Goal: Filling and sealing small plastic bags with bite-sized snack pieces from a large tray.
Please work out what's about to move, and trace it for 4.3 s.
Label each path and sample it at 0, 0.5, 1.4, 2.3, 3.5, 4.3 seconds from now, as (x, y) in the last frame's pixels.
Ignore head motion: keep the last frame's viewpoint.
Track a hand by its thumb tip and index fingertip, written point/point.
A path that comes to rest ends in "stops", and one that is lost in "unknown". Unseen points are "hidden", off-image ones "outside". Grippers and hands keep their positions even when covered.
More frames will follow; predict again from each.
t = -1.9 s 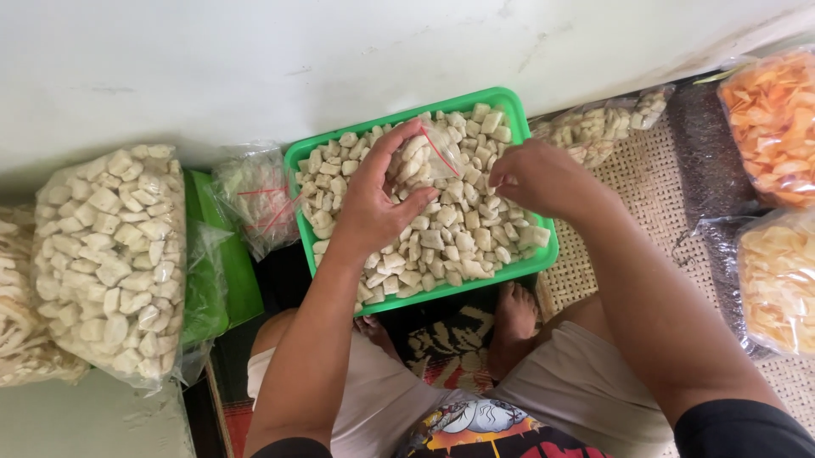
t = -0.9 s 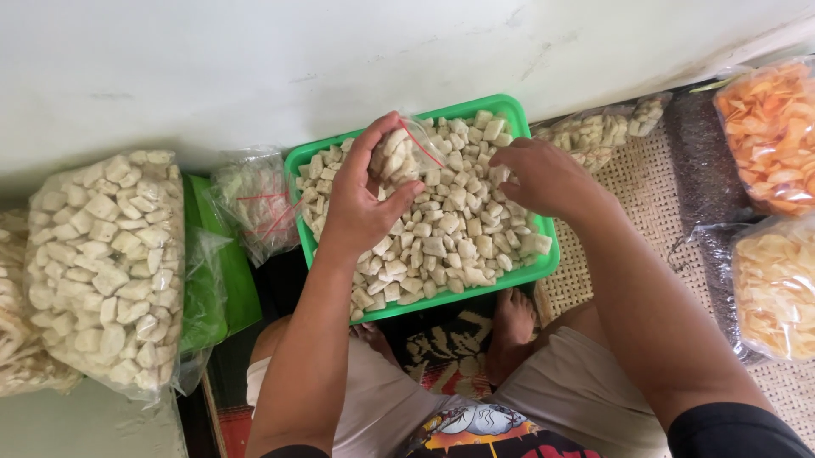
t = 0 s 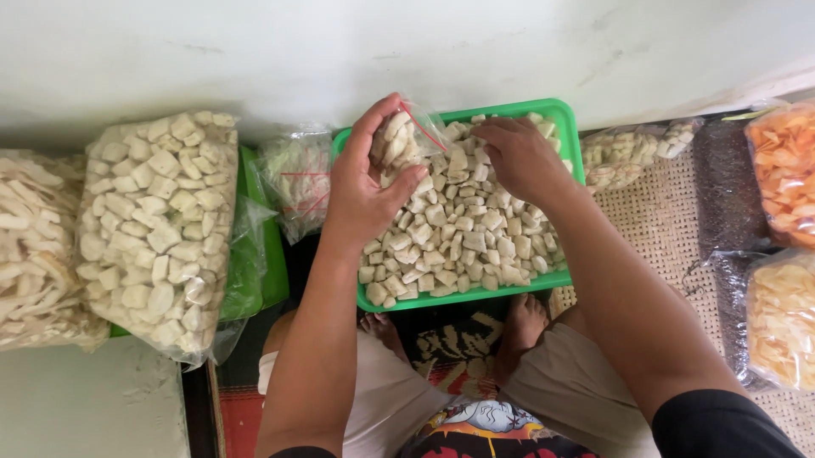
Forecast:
small clear zip bag of snacks with red seal: (404, 142) (404, 144) (418, 143) (448, 157) (448, 168) (453, 167)
left hand: (430, 169)/(393, 95) (430, 173)/(396, 101) (438, 175)/(410, 104) (461, 187)/(447, 116) (471, 199)/(458, 132) (477, 197)/(454, 132)
right hand: (489, 149)/(473, 133) (498, 161)/(489, 147) (469, 176)/(477, 152) (484, 159)/(489, 135) (476, 175)/(474, 156) (481, 173)/(483, 163)

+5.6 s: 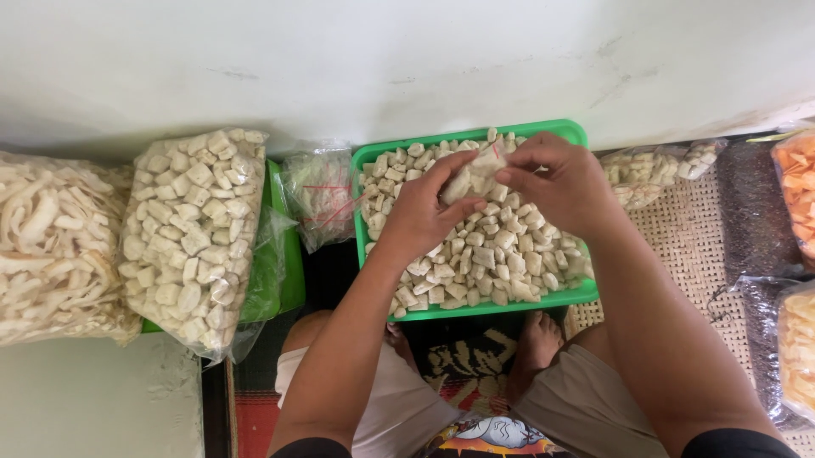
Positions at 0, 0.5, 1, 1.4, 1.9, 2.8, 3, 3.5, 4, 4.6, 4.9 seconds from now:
small clear zip bag of snacks with red seal: (475, 176) (475, 177) (479, 174) (478, 178) (484, 180) (484, 203) (482, 204) (487, 209) (495, 219) (492, 221) (489, 225)
left hand: (487, 202)/(475, 151) (486, 193)/(480, 147) (474, 204)/(477, 146) (485, 201)/(479, 151) (481, 200)/(480, 156) (481, 213)/(487, 185) (479, 213)/(485, 186) (480, 216)/(489, 193) (478, 209)/(493, 201) (475, 216)/(488, 197) (476, 206)/(492, 198)
right hand: (501, 180)/(505, 168) (501, 171)/(499, 159) (512, 159)/(513, 162) (503, 162)/(506, 165) (525, 147)/(512, 155) (520, 192)/(505, 184) (523, 203)/(506, 195) (512, 184)/(500, 179) (516, 189)/(509, 188) (506, 198)/(512, 183) (489, 200)/(490, 189)

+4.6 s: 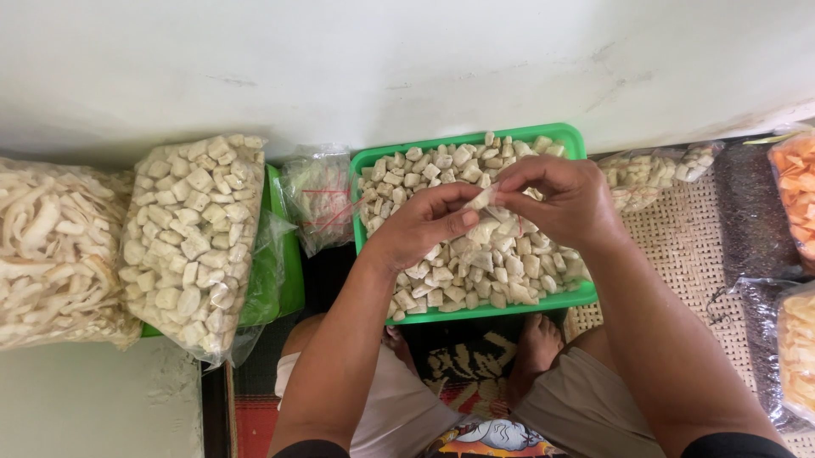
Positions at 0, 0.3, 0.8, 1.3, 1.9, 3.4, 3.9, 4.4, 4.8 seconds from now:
small clear zip bag of snacks with red seal: (489, 223) (486, 227) (472, 203) (445, 177) (450, 177) (482, 203) (482, 204) (476, 205) (475, 202)
left hand: (473, 218)/(486, 199) (473, 208)/(489, 200) (461, 196)/(472, 181) (425, 175)/(436, 156) (435, 179)/(438, 158) (470, 191)/(483, 188) (466, 188)/(483, 190) (465, 195)/(480, 180) (480, 218)/(485, 175)
right hand: (503, 200)/(509, 185) (486, 202)/(487, 192) (521, 168)/(524, 148) (518, 175)/(512, 164) (493, 184)/(481, 162) (508, 197)/(507, 187) (506, 199)/(507, 189) (497, 203)/(498, 194) (501, 199)/(500, 186)

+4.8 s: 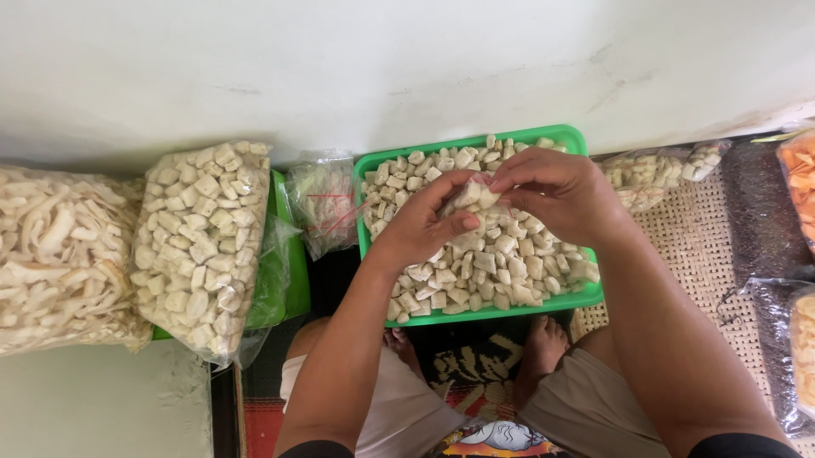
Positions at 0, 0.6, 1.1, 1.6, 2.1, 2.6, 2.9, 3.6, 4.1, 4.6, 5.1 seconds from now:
small clear zip bag of snacks with red seal: (474, 204) (468, 203) (476, 192) (471, 200) (467, 185) (471, 190) (473, 198) (483, 204) (482, 211) (486, 228) (481, 224)
chunky cream snack piece: hidden hidden hidden hidden hidden hidden hidden hidden hidden (496, 218) (508, 198)
left hand: (479, 220)/(484, 177) (483, 233)/(479, 177) (469, 203)/(474, 169) (463, 197)/(477, 174) (477, 209)/(461, 150) (481, 219)/(468, 173) (486, 221)/(478, 171) (486, 226)/(485, 189) (487, 233)/(487, 195) (483, 233)/(490, 208) (476, 233)/(481, 204)
right hand: (500, 200)/(499, 188) (497, 198)/(494, 196) (500, 197)/(502, 173) (488, 203)/(491, 191) (484, 219)/(486, 178) (504, 191)/(504, 169) (504, 200)/(506, 176) (510, 188)/(514, 183) (511, 194)/(500, 191) (512, 214)/(505, 201) (527, 196)/(521, 181)

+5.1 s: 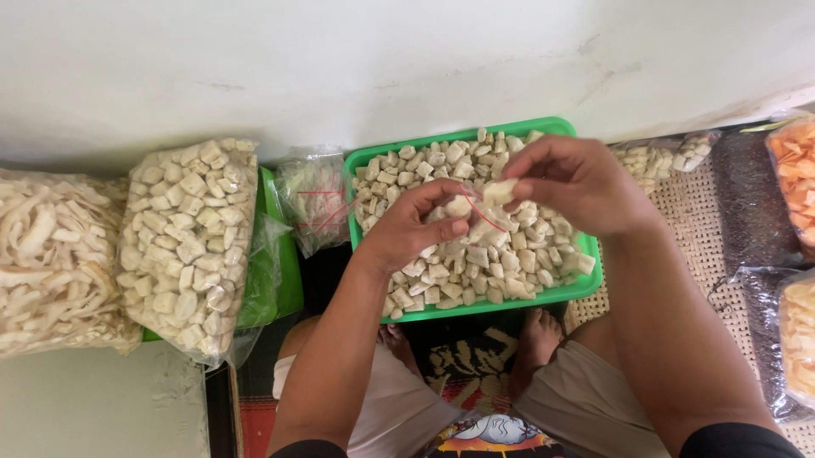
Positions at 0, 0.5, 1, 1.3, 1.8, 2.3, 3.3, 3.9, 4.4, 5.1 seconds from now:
small clear zip bag of snacks with red seal: (472, 219) (441, 189) (436, 185) (434, 183) (422, 175) (415, 175) (478, 193) (476, 194) (474, 193) (468, 192)
left hand: (468, 228)/(472, 199) (441, 208)/(439, 174) (433, 201)/(429, 172) (435, 200)/(430, 174) (425, 190)/(416, 168) (424, 189)/(413, 168) (469, 202)/(473, 182) (473, 208)/(475, 181) (476, 207)/(476, 177) (471, 201)/(466, 171)
right hand: (518, 190)/(512, 175) (512, 201)/(510, 198) (486, 195)/(486, 193) (487, 191)/(484, 190) (460, 190)/(466, 186) (463, 175)/(455, 156) (519, 184)/(523, 157) (502, 192)/(504, 161) (496, 199)/(498, 171) (495, 183)/(489, 171)

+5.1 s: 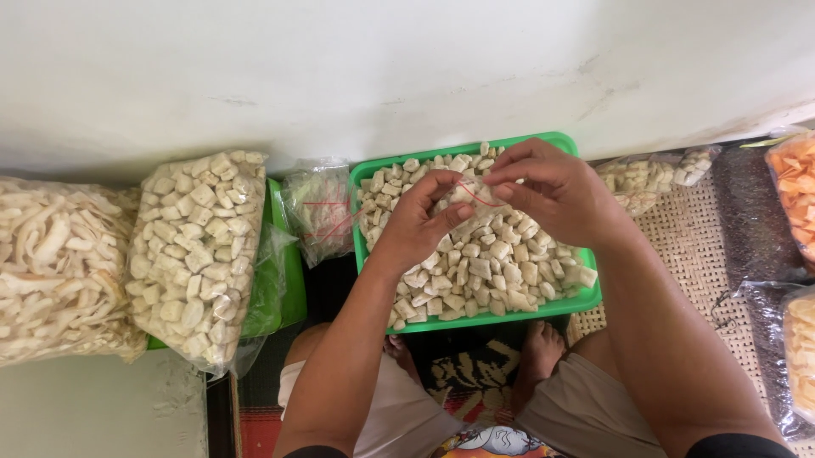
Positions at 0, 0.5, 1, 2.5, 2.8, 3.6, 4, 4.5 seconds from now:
right hand: (495, 194)/(488, 182) (505, 206)/(500, 196) (498, 208)/(492, 192) (504, 214)/(499, 204) (503, 197)/(496, 190) (497, 208)/(498, 195) (496, 211)/(499, 203) (499, 208)/(500, 202)

